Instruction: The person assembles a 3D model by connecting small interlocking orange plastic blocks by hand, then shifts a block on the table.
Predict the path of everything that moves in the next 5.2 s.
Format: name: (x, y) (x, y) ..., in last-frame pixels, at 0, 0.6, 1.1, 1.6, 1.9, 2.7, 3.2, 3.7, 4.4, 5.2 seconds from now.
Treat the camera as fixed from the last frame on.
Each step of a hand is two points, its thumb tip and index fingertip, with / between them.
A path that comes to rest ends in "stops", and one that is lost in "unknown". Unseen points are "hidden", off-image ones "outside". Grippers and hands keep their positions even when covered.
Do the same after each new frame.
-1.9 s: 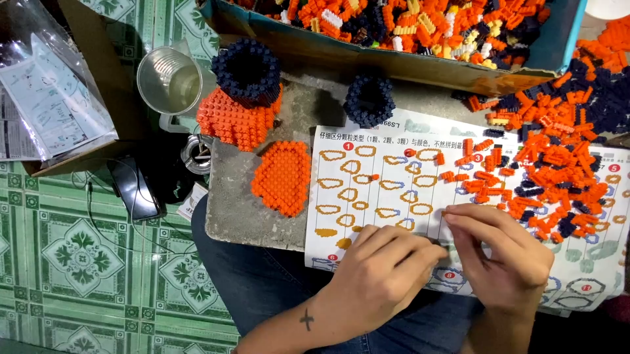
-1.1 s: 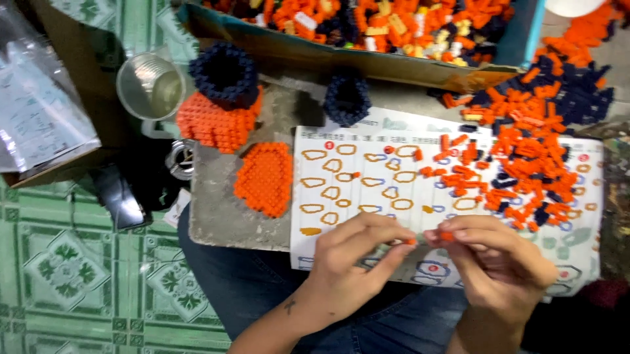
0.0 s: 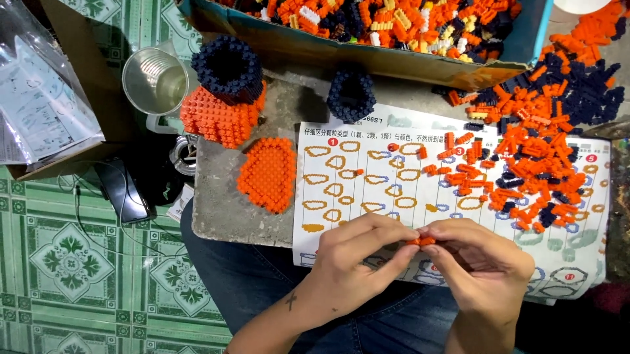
small orange block assembly: (419, 241) (419, 244) (414, 246) (415, 245) (414, 242) (411, 237) (381, 231) (350, 224) (345, 225) (367, 241)
small orange block: (427, 241) (429, 244) (419, 250) (419, 247) (418, 245) (414, 239) hidden hidden hidden hidden
small orange block: (430, 169) (430, 169) (430, 169) (430, 169) (430, 169) (430, 169) (430, 169) (430, 169) (430, 169) (410, 205)
left hand: (410, 253)/(412, 236) (409, 257)/(412, 236) (407, 254)/(409, 237) (407, 252)/(410, 236) (406, 250)/(410, 235) (402, 246)/(407, 229) (405, 265)/(423, 248) (343, 245)/(351, 226) (337, 239)/(340, 229) (360, 251)/(368, 236)
right hand: (427, 252)/(435, 229) (431, 256)/(437, 232) (422, 259)/(423, 242) (420, 258)/(422, 241) (417, 255)/(421, 237) (412, 248)/(418, 232) (415, 270)/(424, 244) (365, 245)/(365, 232) (357, 237)/(356, 228) (410, 217)/(415, 199)

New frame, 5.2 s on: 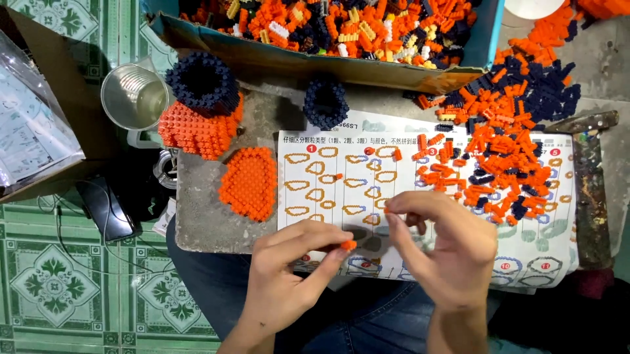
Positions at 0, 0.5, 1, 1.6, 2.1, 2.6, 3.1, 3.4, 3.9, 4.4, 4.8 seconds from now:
small orange block assembly: (348, 245) (350, 240) (358, 245) (355, 266) (314, 231) (317, 225) (322, 225) (324, 228) (326, 232) (332, 236) (330, 238)
small orange block: (389, 208) (365, 240) (365, 245) hidden hidden hidden hidden hidden hidden hidden hidden
left hand: (343, 256)/(349, 240) (353, 256)/(348, 228) (357, 259)/(355, 234) (341, 282)/(352, 258) (308, 242)/(307, 225) (310, 241)/(308, 230) (316, 242)/(311, 230) (315, 241)/(312, 230) (319, 244)/(315, 226) (318, 245)/(320, 230) (319, 245)/(320, 231)
right hand: (389, 220)/(392, 203) (374, 252)/(373, 234) (370, 256)/(371, 240) (362, 282)/(365, 252) (329, 240)/(327, 227) (330, 237)/(332, 228) (389, 220)/(385, 213) (417, 219)/(417, 211) (394, 223)/(389, 209) (352, 240)/(347, 232) (343, 241)/(337, 230)

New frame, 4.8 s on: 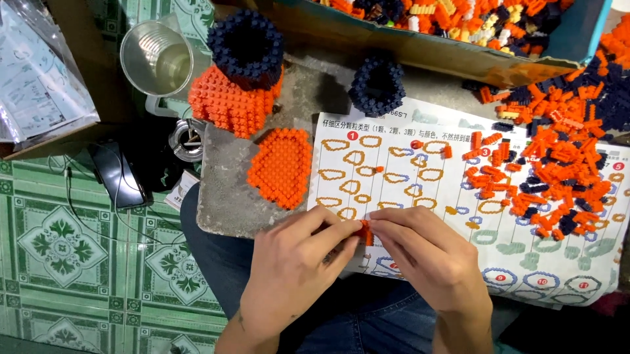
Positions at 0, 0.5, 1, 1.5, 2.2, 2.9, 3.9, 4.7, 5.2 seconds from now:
right hand: (377, 236)/(373, 223) (376, 237)/(374, 226) (379, 250)/(369, 219) (385, 248)/(376, 223) (478, 166)/(476, 149) (440, 203)/(436, 190) (380, 229)/(370, 217) (379, 238)/(369, 220) (378, 229)/(369, 219)

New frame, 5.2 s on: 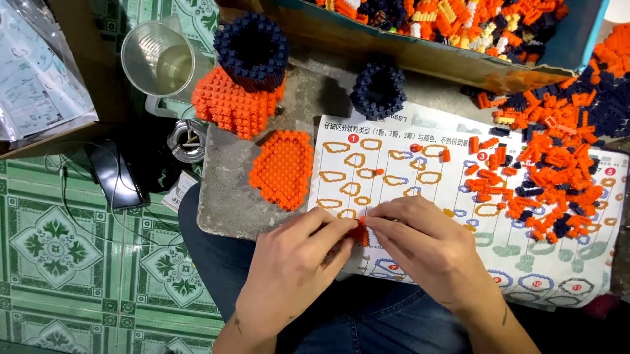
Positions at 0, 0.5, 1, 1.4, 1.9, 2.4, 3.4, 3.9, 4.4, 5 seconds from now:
right hand: (376, 231)/(368, 222) (376, 244)/(367, 223) (378, 241)/(366, 219) (368, 246)/(355, 215) (367, 245)/(365, 213) (497, 183)/(498, 166) (420, 240)/(406, 219) (419, 234)/(409, 218) (403, 238)/(396, 224) (413, 230)/(408, 214)

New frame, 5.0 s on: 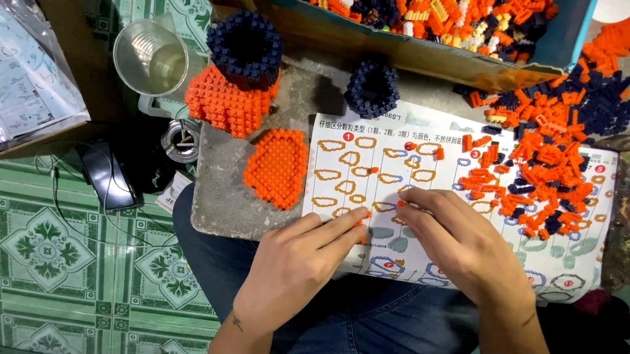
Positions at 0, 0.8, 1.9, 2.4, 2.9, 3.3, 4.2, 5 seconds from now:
small orange block assembly: (362, 226) (363, 226) (366, 222) (368, 217) stops
small orange block: (401, 204) (390, 210) (373, 210) (373, 208) (374, 206) (376, 210) (374, 209) hidden
right hand: (405, 223)/(400, 208) (396, 229)/(395, 219) (381, 227)/(380, 218) (389, 236)/(376, 211) (380, 234)/(373, 212) (466, 181)/(463, 163) (412, 213)/(407, 195) (389, 217)/(383, 205)

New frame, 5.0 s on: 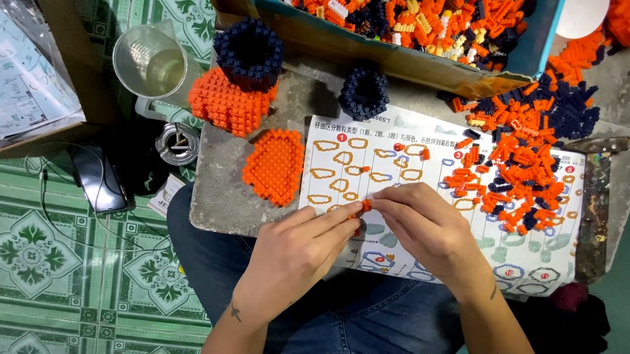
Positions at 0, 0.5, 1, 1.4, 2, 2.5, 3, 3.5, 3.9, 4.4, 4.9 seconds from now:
small orange block assembly: (362, 211) (364, 210) (362, 211) (364, 211) (361, 213) (361, 213) (361, 213) (361, 208) (373, 206) (368, 220) (359, 224)
long orange block: (370, 203) (370, 202) (370, 202) (374, 203) (369, 199) (369, 200) (369, 200) (368, 201) (379, 205) (381, 217) (372, 220)
tiny orange block: (399, 147) (399, 147) (399, 147) (399, 147) (399, 147) (399, 147) (399, 147) (399, 147) (398, 160) (409, 227) (409, 225)
left hand: (342, 237)/(352, 221) (343, 236)/(351, 220) (342, 235)/(352, 221) (343, 235)/(351, 223) (357, 240)/(355, 221) (352, 241)/(355, 224) (353, 240)/(354, 224) (362, 243)/(361, 214) (350, 243)/(362, 220) (363, 245)/(369, 225) (359, 251)/(365, 228)
right hand: (380, 213)/(374, 202) (384, 225)/(372, 204) (384, 222)/(375, 203) (392, 227)/(387, 211) (386, 234)/(382, 217) (388, 237)/(383, 220) (389, 239)/(384, 222) (420, 171)/(416, 153) (407, 176)/(404, 163) (415, 236)/(418, 232) (412, 236)/(412, 230)

